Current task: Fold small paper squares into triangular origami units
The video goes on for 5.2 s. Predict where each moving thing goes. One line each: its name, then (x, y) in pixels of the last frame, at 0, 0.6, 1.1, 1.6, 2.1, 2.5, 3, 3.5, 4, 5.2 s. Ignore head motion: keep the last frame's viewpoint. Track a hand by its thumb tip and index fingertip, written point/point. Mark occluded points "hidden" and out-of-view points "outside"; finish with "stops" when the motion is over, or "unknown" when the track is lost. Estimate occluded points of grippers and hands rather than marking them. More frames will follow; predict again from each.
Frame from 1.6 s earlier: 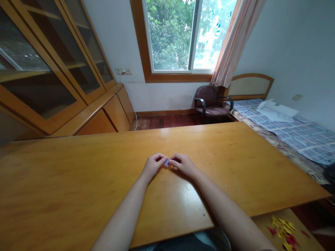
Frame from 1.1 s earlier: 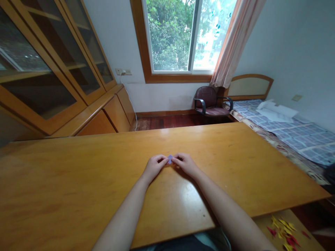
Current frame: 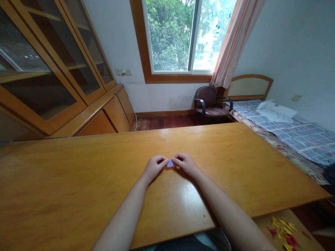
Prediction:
left hand: (169, 161)/(169, 164) (167, 158)/(167, 162) (168, 160)/(168, 152) (166, 157)/(165, 152) (166, 157)/(165, 151) (167, 159)/(166, 151) (169, 161)/(170, 158) (167, 158)/(168, 160) (164, 156)/(167, 156) (164, 157)/(165, 158)
right hand: (173, 160)/(172, 162) (174, 158)/(175, 161) (174, 157)/(173, 157) (172, 163)/(170, 159) (172, 162)/(171, 155) (173, 159)/(171, 157) (175, 158)/(172, 156) (173, 158)/(173, 158) (173, 158)/(174, 160) (173, 160)/(173, 153)

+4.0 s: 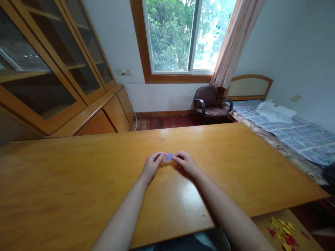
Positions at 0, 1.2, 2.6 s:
right hand: (173, 158)/(173, 160) (172, 160)/(172, 153) (173, 157)/(175, 161)

